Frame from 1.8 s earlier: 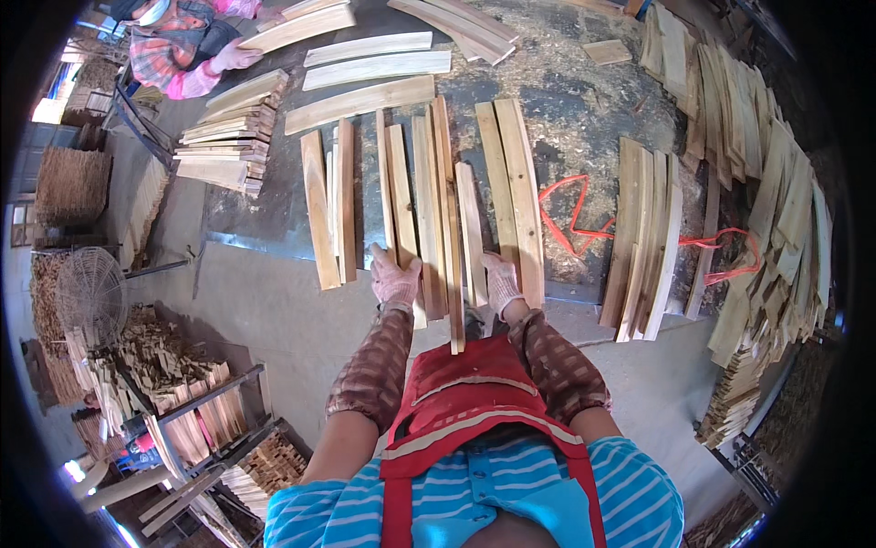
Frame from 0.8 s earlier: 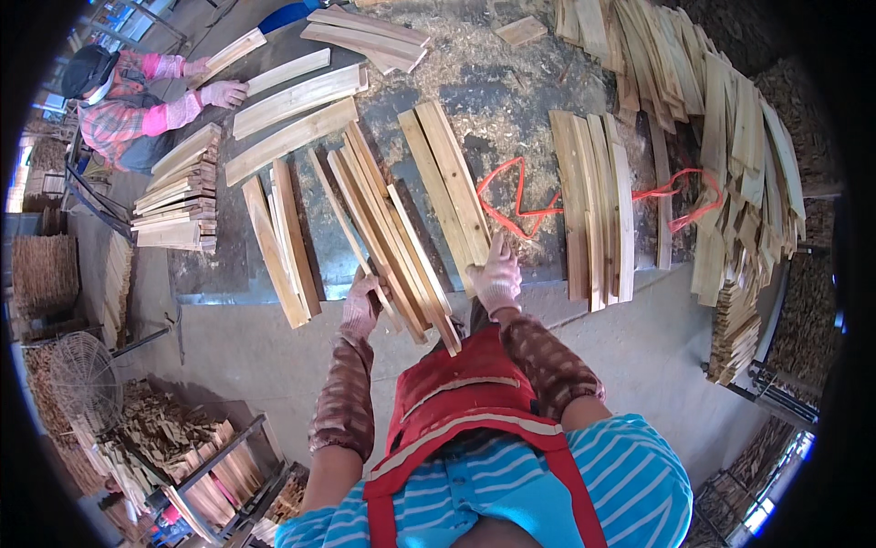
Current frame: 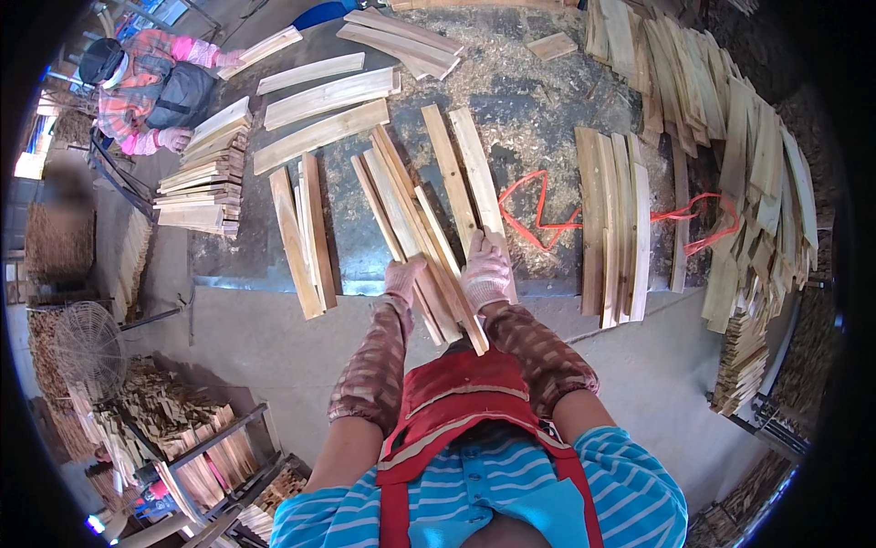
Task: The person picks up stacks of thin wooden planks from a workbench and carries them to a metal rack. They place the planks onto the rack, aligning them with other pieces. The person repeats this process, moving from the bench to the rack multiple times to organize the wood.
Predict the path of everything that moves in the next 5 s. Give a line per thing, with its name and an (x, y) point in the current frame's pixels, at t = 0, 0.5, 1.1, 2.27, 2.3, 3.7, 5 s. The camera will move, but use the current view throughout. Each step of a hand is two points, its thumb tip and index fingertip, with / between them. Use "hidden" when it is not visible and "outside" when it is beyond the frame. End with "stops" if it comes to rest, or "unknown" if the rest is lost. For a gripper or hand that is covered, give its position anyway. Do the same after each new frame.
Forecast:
tan wooden plank: (452, 185) (449, 187) (449, 216) (454, 228) (453, 229) hidden hidden
pale wide wooden plank: (483, 199) (477, 189) (476, 196) (437, 229) (431, 227) (395, 241) (395, 241)
brownish thin wooden plank: (680, 216) (680, 216) (680, 216) (680, 216) (680, 216) (672, 300) (691, 278)
pale long wooden plank: hidden hidden hidden hidden hidden (682, 188) (674, 211)
left hand: (424, 261)/(412, 261) (413, 254)/(404, 264) (397, 265)/(396, 265) (443, 276)/(445, 260) (440, 277)/(441, 261) (598, 286)/(572, 250) (590, 274)/(556, 252)
right hand: (474, 259)/(483, 230) (467, 253)/(478, 238) (494, 274)/(509, 249) (474, 273)/(487, 263) (475, 273)/(489, 262) (633, 392)/(658, 376) (655, 285)/(674, 271)

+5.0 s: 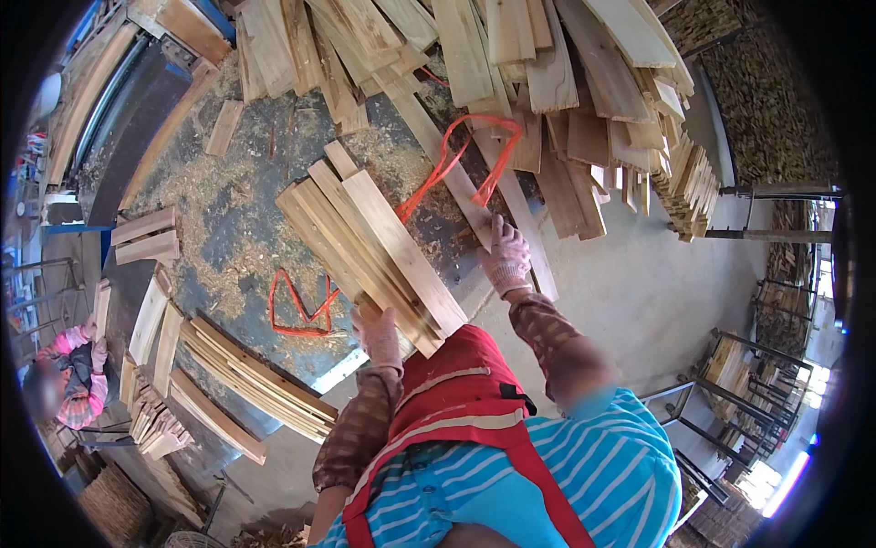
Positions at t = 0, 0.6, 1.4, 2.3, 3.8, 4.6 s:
bundle of thin wooden planks: (256, 381) (256, 381) (256, 381) (251, 378) (457, 389) (680, 343)
pale long wooden plank: (445, 164) (501, 256) (312, 289) (262, 350) (384, 386) (654, 319)
left hand: (393, 310)/(356, 308) (432, 202)/(400, 178) (365, 337)/(355, 314) (286, 389)/(276, 394) (456, 348)/(480, 340) (670, 327)/(665, 338)
right hand: (481, 252)/(497, 218) (540, 357)/(549, 333) (373, 356)/(360, 320) (309, 384)/(312, 368) (469, 457)/(481, 453) (645, 382)/(661, 374)

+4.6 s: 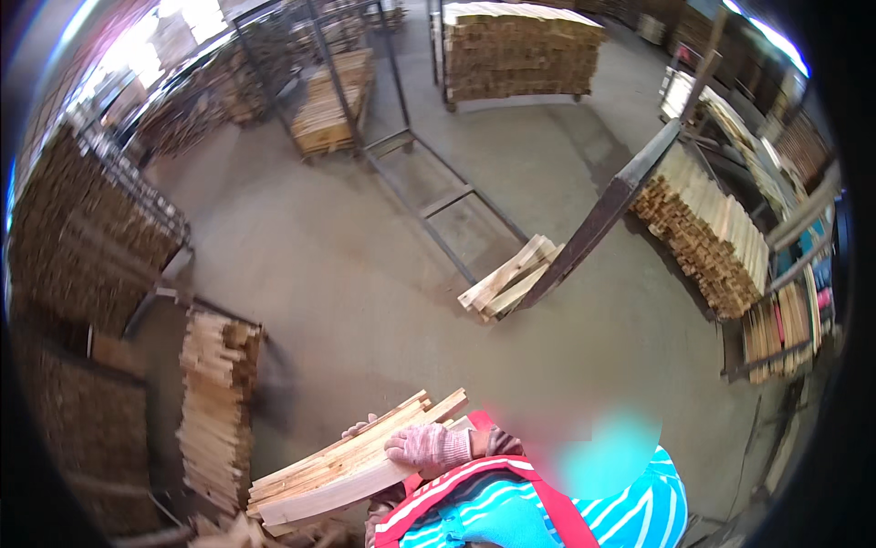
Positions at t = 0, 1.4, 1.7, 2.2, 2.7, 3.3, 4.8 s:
bundle of thin wooden planks: (349, 459) (411, 70) (427, 65) (419, 44) (396, 44) (398, 16) outside
pale long wooden plank: (359, 482) (426, 83) (439, 77) (424, 56) (396, 54) (402, 25) (411, 3)
left hand: (344, 437)/(356, 416) (412, 98)/(429, 96) (427, 93)/(440, 92) (426, 64)/(435, 61) (402, 57)/(408, 53) (404, 33)/(411, 32) (407, 4)/(413, 7)
right hand: (418, 466)/(394, 454) (428, 113)/(441, 102) (444, 98)/(456, 91) (436, 68)/(444, 64) (409, 53)/(411, 53) (409, 26)/(416, 28) (411, 5)/(416, 6)

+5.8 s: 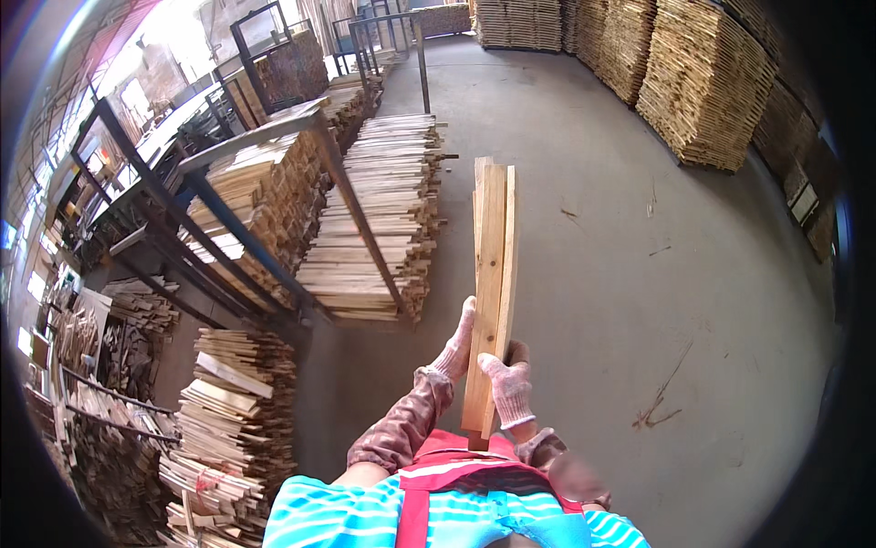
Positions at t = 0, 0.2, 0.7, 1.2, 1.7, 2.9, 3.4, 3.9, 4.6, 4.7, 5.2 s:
bundle of thin wooden planks: (486, 295) (492, 252) (483, 160) (439, 130) (406, 144) (395, 174) (416, 142) (417, 127) (484, 99) (499, 101) (538, 101)
pale long wooden plank: (506, 295) (507, 251) (498, 160) (451, 123) (416, 133) (392, 164) (412, 135) (414, 120) (496, 99) (511, 100) (553, 99)
left hand: (470, 307)/(491, 312) (474, 261)/(493, 268) (472, 164)/(480, 170) (441, 143)/(435, 144) (425, 157)/(407, 165) (416, 206)/(420, 203) (422, 165)/(434, 172) (415, 162)/(430, 167) (487, 106)/(475, 118) (499, 108)/(484, 120) (530, 102)/(520, 114)
right hand: (483, 355)/(496, 345) (489, 299)/(502, 294) (486, 193)/(496, 188) (461, 156)/(460, 147) (450, 167)/(444, 159) (455, 168)/(441, 165) (460, 149)/(454, 147) (462, 138)/(458, 133) (500, 122)/(502, 118) (508, 122)/(512, 118) (536, 122)/(546, 118)

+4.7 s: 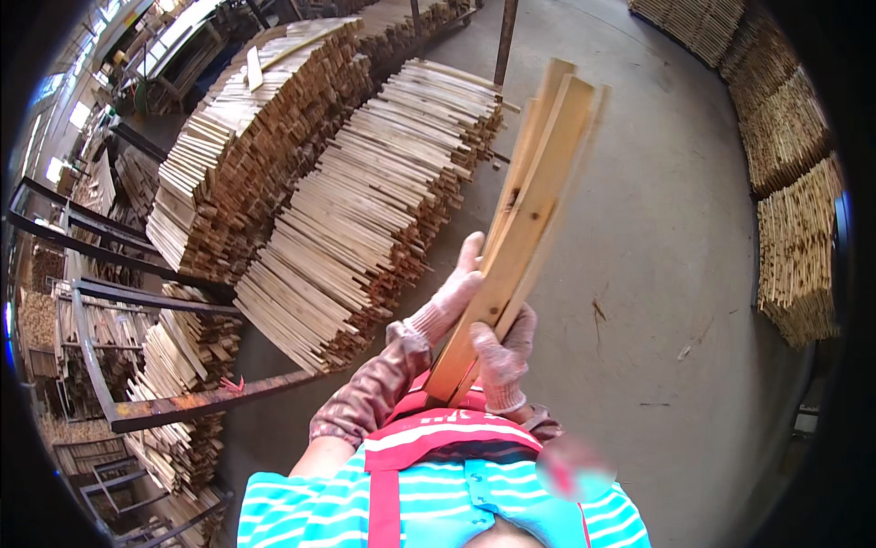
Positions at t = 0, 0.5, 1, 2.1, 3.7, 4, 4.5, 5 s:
bundle of thin wooden planks: (517, 233) (603, 266) (613, 235) (618, 74) outside outside outside outside
pale long wooden plank: (542, 247) (630, 287) (633, 256) (641, 74) outside outside outside outside
left hand: (489, 274)/(479, 236) (571, 288)/(563, 248) (577, 255)/(569, 223) (621, 66)/(610, 70) outside/(603, 2) outside/(594, 2) outside outside
right hand: (477, 327)/(506, 301) (547, 336)/(584, 316) (554, 304)/(592, 286) (623, 98)/(628, 93) (622, 6)/(622, 5) outside outside outside

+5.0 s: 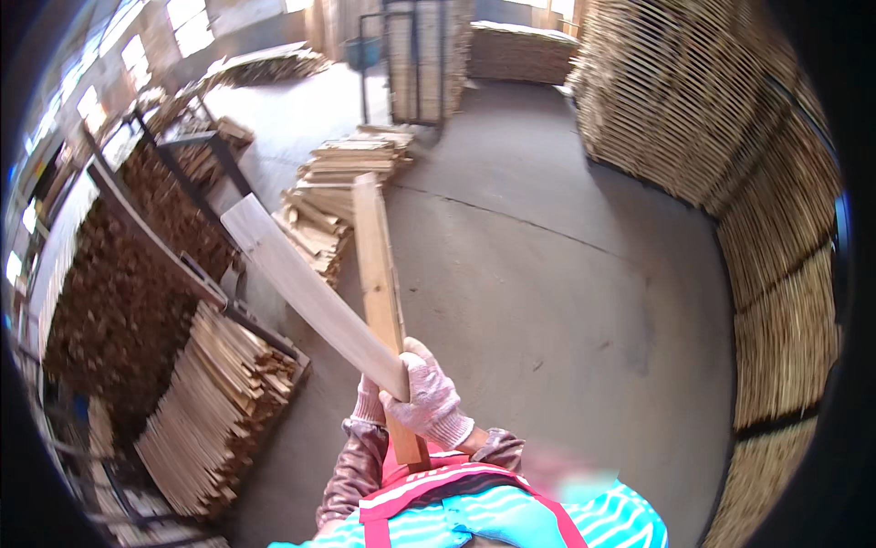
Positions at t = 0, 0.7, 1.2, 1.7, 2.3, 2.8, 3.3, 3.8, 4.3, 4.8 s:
bundle of thin wooden planks: (383, 315) (346, 211) (303, 224) (290, 260) (291, 269) (288, 269) (287, 271) (288, 271) (290, 259) (296, 260)
pale long wooden plank: (328, 312) (335, 176) (298, 198) (300, 245) (298, 259) (294, 258) (294, 259) (295, 262) (307, 254) (323, 243)
left hand: (363, 356)/(392, 350) (338, 207)/(347, 212) (300, 230)/(305, 239) (295, 264)/(283, 283) (299, 276)/(294, 296) (300, 280)/(295, 297) (297, 281)/(293, 297) (300, 279)/(293, 296) (311, 267)/(299, 283) (347, 279)/(348, 292)
right hand: (387, 392)/(404, 356) (342, 210)/(354, 194) (309, 212)/(309, 212) (309, 254)/(309, 261) (313, 265)/(319, 261) (314, 262)/(317, 263) (313, 263)/(315, 266) (315, 265)/(317, 267) (320, 256)/(317, 260) (330, 243)/(337, 248)

